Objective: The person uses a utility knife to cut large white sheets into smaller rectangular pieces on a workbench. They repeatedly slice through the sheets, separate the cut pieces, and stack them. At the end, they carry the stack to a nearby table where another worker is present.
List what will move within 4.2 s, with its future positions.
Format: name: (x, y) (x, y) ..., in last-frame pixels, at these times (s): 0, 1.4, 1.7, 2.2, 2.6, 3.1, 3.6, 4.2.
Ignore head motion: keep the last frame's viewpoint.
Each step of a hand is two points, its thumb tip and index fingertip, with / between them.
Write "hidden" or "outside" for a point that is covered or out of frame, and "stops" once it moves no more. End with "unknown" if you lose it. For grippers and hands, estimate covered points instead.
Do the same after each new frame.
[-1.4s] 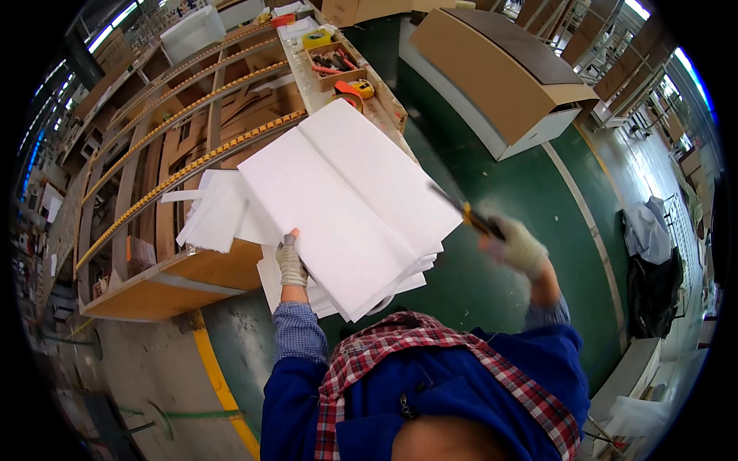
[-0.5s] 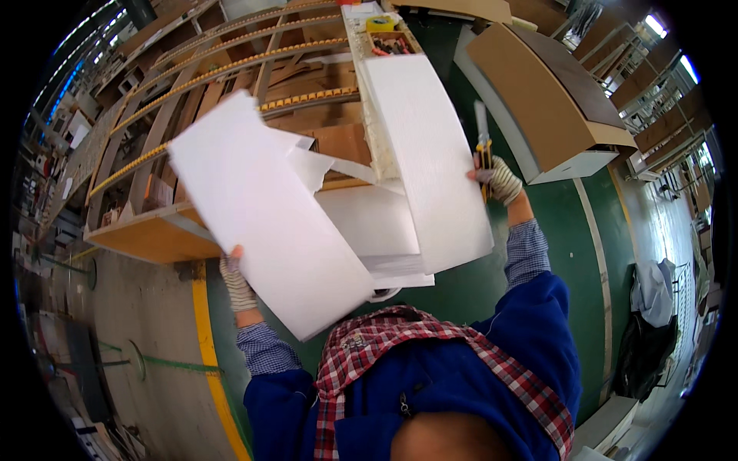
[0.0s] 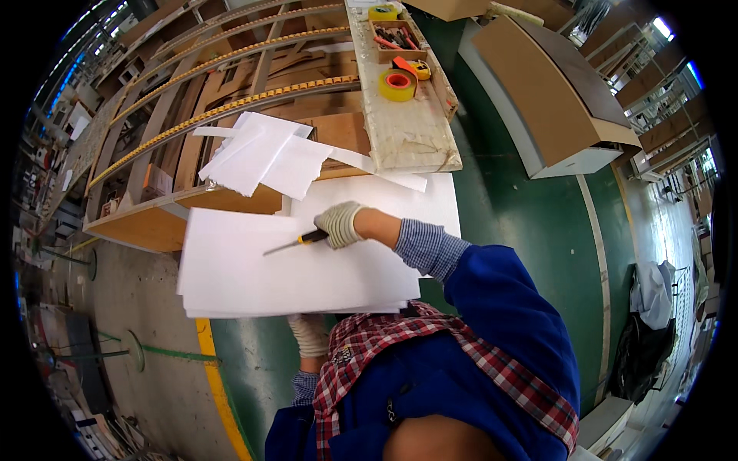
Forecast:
yellow and black utility knife: (304, 239) (399, 179) (390, 179) (402, 135) (413, 136) (417, 140) (432, 150) (477, 160)
large white foam sheet: (295, 272) (355, 242) (340, 250) (363, 232) (365, 229) hidden hidden hidden
large white foam sheet: (300, 259) (349, 238) (337, 250) (359, 231) (361, 221) (384, 227) stops
bunch of small white foam pieces: (263, 156) (263, 156) (263, 156) (263, 156) (263, 156) (263, 156) (263, 156) (292, 136)
long white foam strip: (340, 154) (340, 154) (340, 154) (335, 140) (330, 137) (327, 141) (323, 144) (334, 86)
left hand: (292, 303)/(299, 286) (355, 255)/(356, 261) (335, 263)/(336, 264) (369, 240)/(369, 247) (378, 230)/(380, 248) (375, 253)/(357, 245) (262, 192)/(252, 195) (289, 159)/(290, 162)
right hand: (335, 241)/(332, 230) (403, 193)/(407, 183) (392, 193)/(395, 184) (394, 154)/(398, 148) (402, 150)/(407, 146) (407, 152)/(412, 152) (421, 162)/(429, 160) (462, 162)/(469, 161)

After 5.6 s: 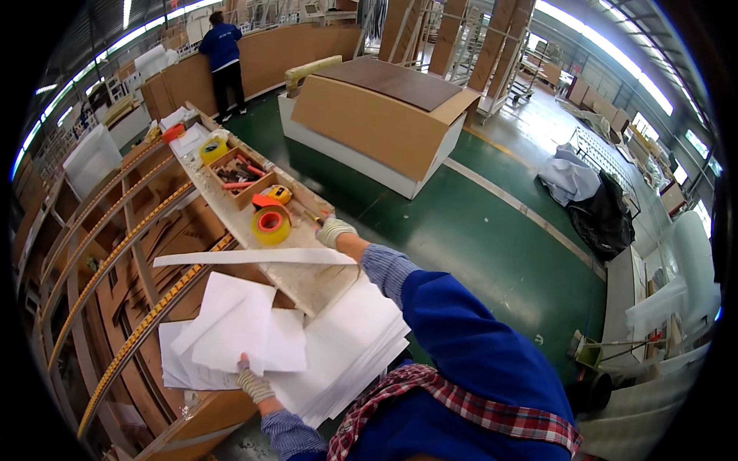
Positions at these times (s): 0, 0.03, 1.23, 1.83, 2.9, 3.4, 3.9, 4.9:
yellow and black utility knife: (317, 219) (320, 217) (336, 236) (336, 236) (336, 236) (336, 236) (336, 236) hidden
bunch of small white foam pieces: (234, 334) (235, 329) (323, 286) (397, 250) (425, 182) (376, 157) (345, 154) (328, 147)
long white foam strip: (256, 256) (262, 253) (216, 250) (283, 229) (352, 176) (307, 157) (275, 188) (248, 154)
left hand: (245, 351)/(237, 354) (243, 352)/(235, 355) (321, 312)/(308, 306) (373, 295)/(356, 285) (411, 215)/(399, 215) (365, 188)/(353, 188) (346, 193)/(339, 192) (323, 167)/(314, 172)
right hand: (323, 228)/(333, 219) (322, 227)/(331, 217) (375, 277)/(366, 265) (425, 296)/(411, 293) (478, 237)/(470, 248) (434, 216)/(427, 220) (405, 200)/(400, 209) (459, 140)/(465, 145)

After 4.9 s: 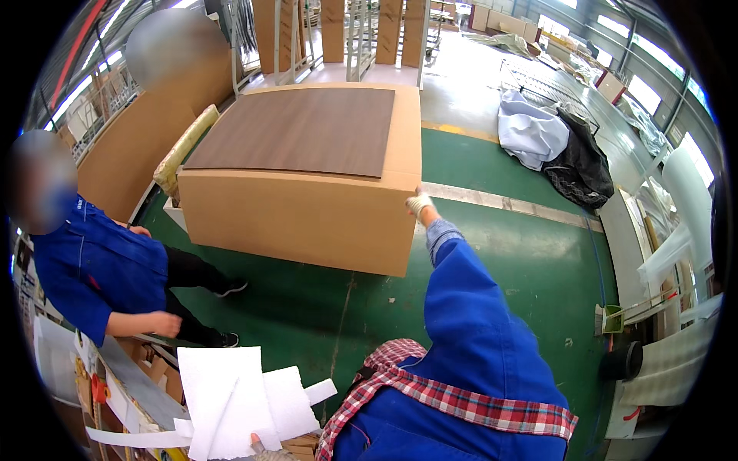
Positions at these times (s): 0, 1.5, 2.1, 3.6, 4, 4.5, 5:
bunch of small white foam pieces: (240, 400) (295, 332) (402, 240) (382, 178) (370, 173) (348, 175) (336, 151)
long white foam strip: (173, 439) (184, 307) (323, 182) (297, 171) (303, 171) (297, 183) (292, 157)
left hand: (257, 423)/(248, 416) (294, 370)/(274, 356) (388, 272)/(375, 262) (381, 197)/(367, 205) (368, 185)/(360, 193) (343, 206)/(345, 216) (367, 239)/(368, 244)
right hand: (404, 196)/(412, 193) (422, 353)/(425, 348) (449, 264)/(446, 262) (408, 168)/(404, 173) (414, 166)/(406, 180) (387, 176)/(382, 178) (365, 155)/(362, 157)

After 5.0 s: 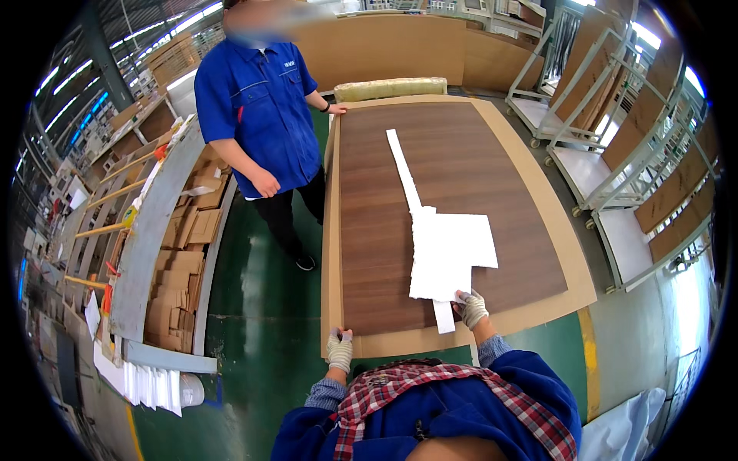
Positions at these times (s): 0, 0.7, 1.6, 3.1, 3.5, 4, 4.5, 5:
left hand: (349, 331)/(345, 333) (351, 325)/(342, 329) (343, 325)/(339, 327) (322, 345)/(331, 343) (320, 345)/(327, 342) (318, 345)/(330, 358) (287, 459)/(354, 429) outside
right hand: (459, 291)/(460, 288) (484, 292)/(502, 282) (483, 293)/(501, 282) (499, 301)/(497, 302) stops

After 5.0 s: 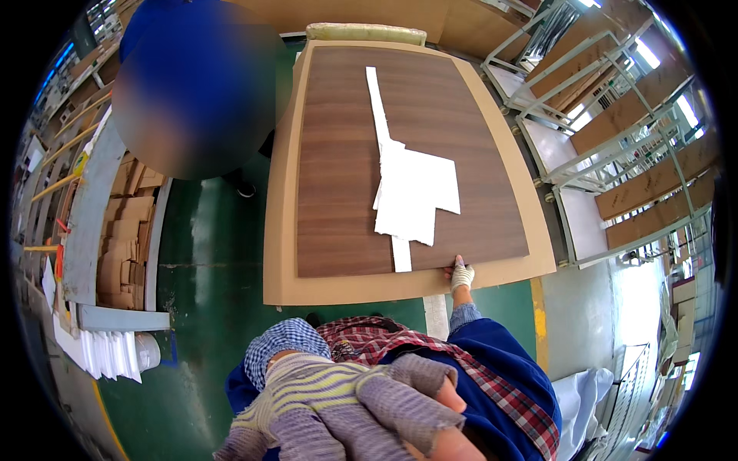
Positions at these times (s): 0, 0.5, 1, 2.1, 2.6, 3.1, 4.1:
bunch of small white foam pieces: (413, 192) (413, 192) (413, 192) (406, 196) (405, 223) (417, 228) (430, 190)
long white foam strip: (385, 144) (385, 144) (385, 144) (379, 147) (377, 164) (378, 169) (376, 151)
left hand: outside (231, 427)/(313, 408) (340, 308)/(342, 316) (386, 201)/(369, 202) (395, 232)/(390, 230) (402, 225)/(411, 223) (305, 281)/(294, 264)
right hand: (457, 254)/(458, 258) (461, 257)/(460, 261) (458, 256)/(458, 260) (400, 238)/(413, 213) (410, 213)/(420, 198) (419, 217)/(426, 206) (282, 243)/(282, 245)

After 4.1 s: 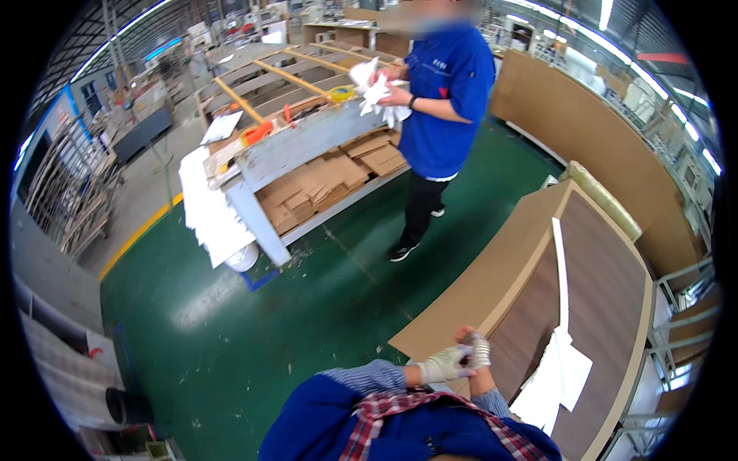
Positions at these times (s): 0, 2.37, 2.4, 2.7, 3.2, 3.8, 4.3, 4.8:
left hand: (474, 375)/(473, 356) (472, 200)/(475, 205) (472, 194)/(474, 198) (453, 167)/(451, 168) (488, 148)/(487, 147) (490, 130)/(488, 129) (505, 119)/(504, 118) (497, 105)/(495, 105)
right hand: (469, 330)/(465, 330) (470, 210)/(464, 214) (469, 203)/(462, 208) (455, 167)/(448, 178) (487, 149)/(476, 153) (491, 122)/(486, 127) (503, 115)/(499, 120) (497, 99)/(495, 104)

